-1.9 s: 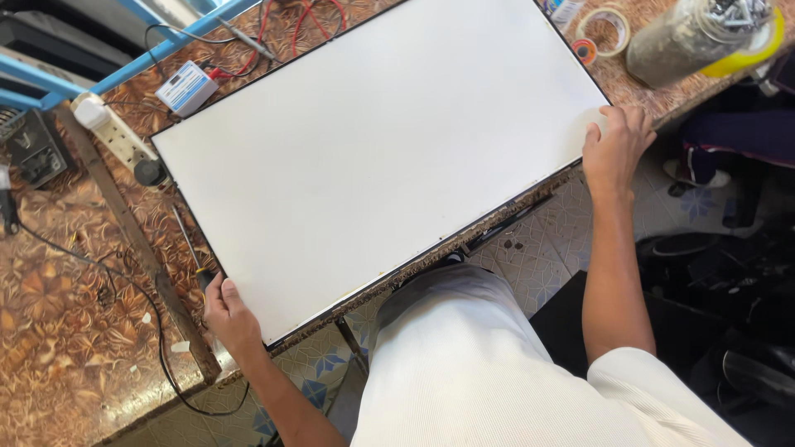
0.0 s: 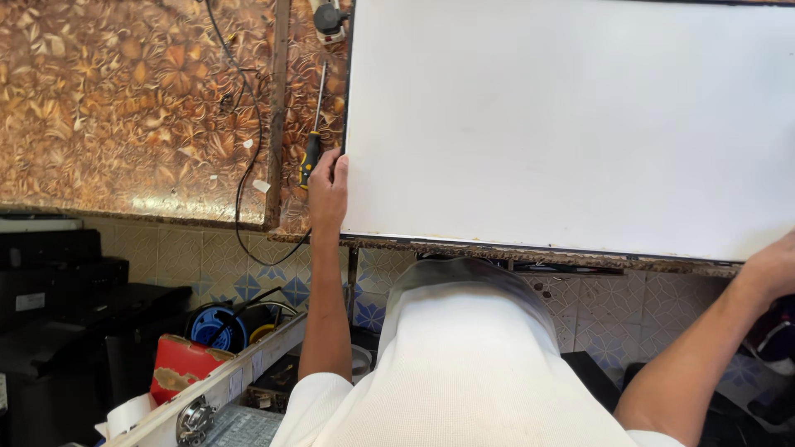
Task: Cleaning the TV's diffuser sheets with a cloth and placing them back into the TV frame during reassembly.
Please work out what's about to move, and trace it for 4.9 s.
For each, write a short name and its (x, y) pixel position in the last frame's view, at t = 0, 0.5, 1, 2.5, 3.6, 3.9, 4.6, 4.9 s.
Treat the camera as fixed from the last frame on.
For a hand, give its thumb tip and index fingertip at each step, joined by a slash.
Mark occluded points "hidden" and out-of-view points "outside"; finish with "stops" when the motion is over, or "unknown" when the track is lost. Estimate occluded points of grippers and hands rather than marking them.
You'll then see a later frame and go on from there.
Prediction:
white diffuser sheet: (571, 124) (553, 120) (586, 115) (598, 125) (575, 137) (568, 135) (563, 138) (561, 137)
left hand: (344, 163)/(350, 155) (346, 160)/(355, 151) (354, 161)/(348, 151) (342, 161)/(336, 153) (351, 163)/(341, 155) (348, 163)/(338, 154) (363, 162)/(348, 154) (365, 161)/(355, 161)

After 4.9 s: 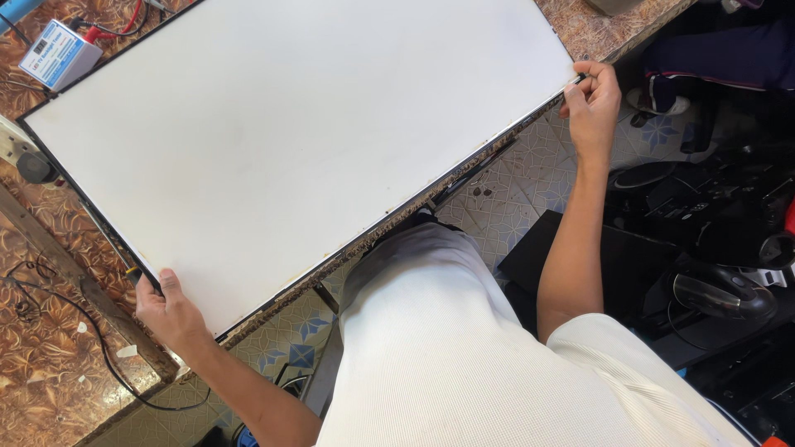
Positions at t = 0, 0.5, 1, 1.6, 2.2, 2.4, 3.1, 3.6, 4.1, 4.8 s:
white diffuser sheet: (298, 124) (297, 123) (298, 117) (311, 144) (306, 147) (304, 143) (299, 141) (292, 146) (287, 141) (286, 135)
left hand: (162, 276)/(161, 279) (165, 278)/(142, 286) (162, 278)/(160, 273) (156, 284)/(128, 283) (365, 231)/(349, 205) (369, 228)/(363, 202) (368, 225)/(370, 201) (367, 224)/(372, 201) (363, 226)/(373, 203) (359, 223)/(377, 204)
right hand: (573, 92)/(577, 75) (574, 94)/(578, 78) (574, 92)/(580, 81) (574, 91)/(578, 84) (567, 91)/(576, 86) (567, 90)/(575, 86) (566, 90)/(574, 85) (570, 91)/(573, 84) (574, 96)/(574, 83) (585, 103)/(584, 90)

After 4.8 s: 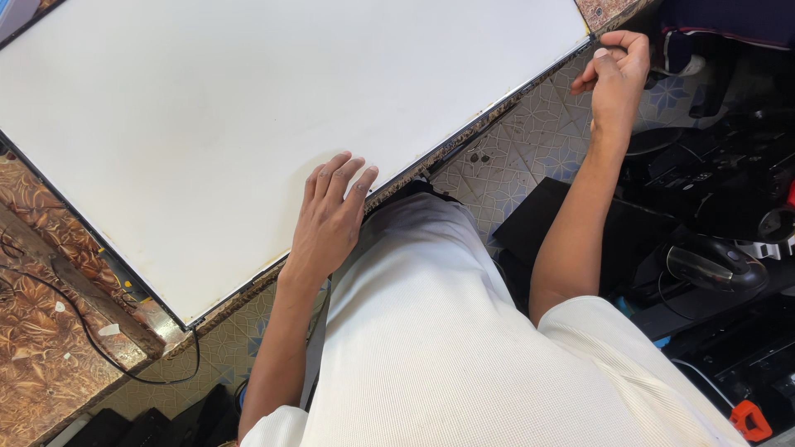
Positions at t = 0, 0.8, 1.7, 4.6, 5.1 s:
white diffuser sheet: (273, 99) (270, 111) (221, 123) (227, 139) (229, 149)
left hand: (356, 199)/(375, 178) (348, 189)/(355, 179) (196, 225)/(179, 166) (358, 213)/(374, 203) (337, 225)/(364, 211)
right hand: (605, 63)/(606, 48) (561, 68)/(527, 96) (470, 12)/outside unknown

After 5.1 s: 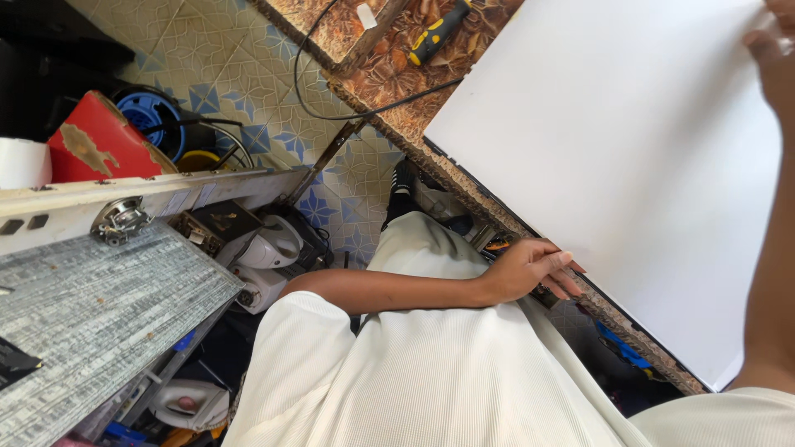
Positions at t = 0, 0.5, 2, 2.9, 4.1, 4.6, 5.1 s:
white diffuser sheet: (640, 155) (655, 153) (683, 142) (693, 147) (716, 160) (703, 181) (703, 190)
left hand: (574, 262)/(586, 280) (572, 255)/(577, 271) (460, 131)/(464, 95) (460, 127)/(474, 100) (510, 34)/(514, 27) outside (590, 1)/outside

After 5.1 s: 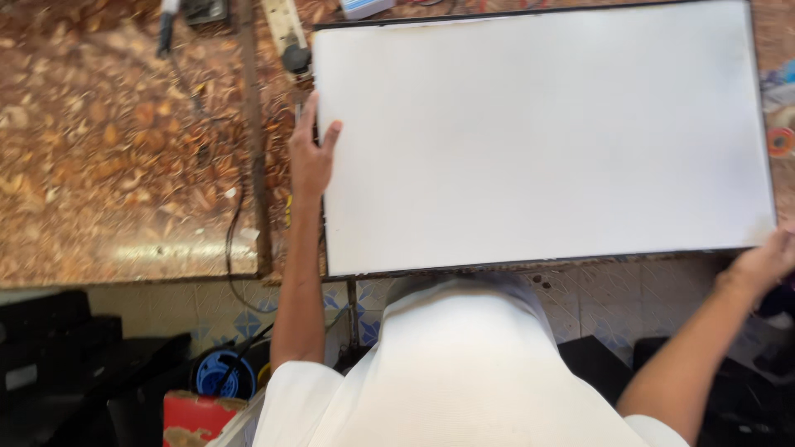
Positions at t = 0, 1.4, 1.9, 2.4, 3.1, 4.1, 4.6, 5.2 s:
white diffuser sheet: (537, 139) (540, 137) (541, 135) (545, 145) (544, 171) (475, 171) stops
left hand: (340, 128)/(317, 101) (333, 128)/(315, 114) (328, 124)/(316, 115) (337, 133)/(312, 111) (328, 161)/(318, 154) (323, 173)/(328, 165) (329, 179)/(335, 171) (330, 181)/(342, 168)
right hand: outside/(785, 206) (792, 221)/(764, 249) (787, 220)/(760, 247) (768, 227)/outside (521, 264)/(533, 264) (426, 263)/(425, 269) (403, 267)/(391, 270) (391, 283)/(388, 270)

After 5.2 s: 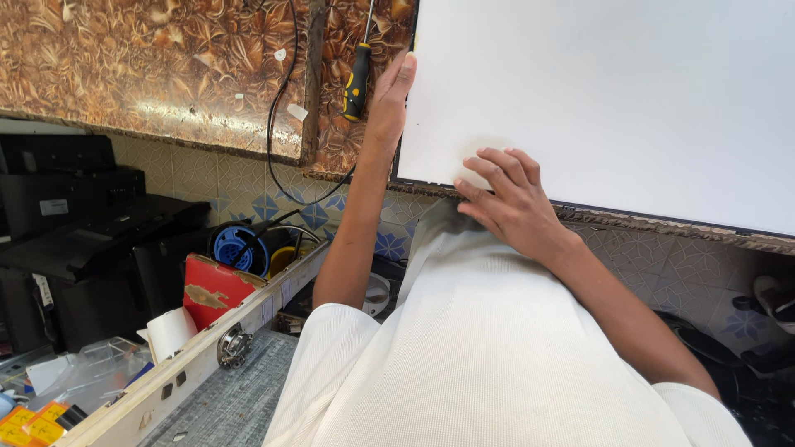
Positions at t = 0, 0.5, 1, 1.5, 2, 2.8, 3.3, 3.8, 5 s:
white diffuser sheet: (615, 87) (685, 48) (711, 42) (717, 29) (690, 8) outside outside outside outside
left hand: (412, 65)/(425, 52) (426, 49)/(436, 29) outside outside outside outside outside outside outside
right hand: (460, 209)/(461, 193) (486, 210)/(463, 184) (577, 212)/(569, 169) (591, 195)/(571, 164) (592, 186)/(567, 161) (589, 194)/(566, 165) (553, 199)/(572, 160) stops

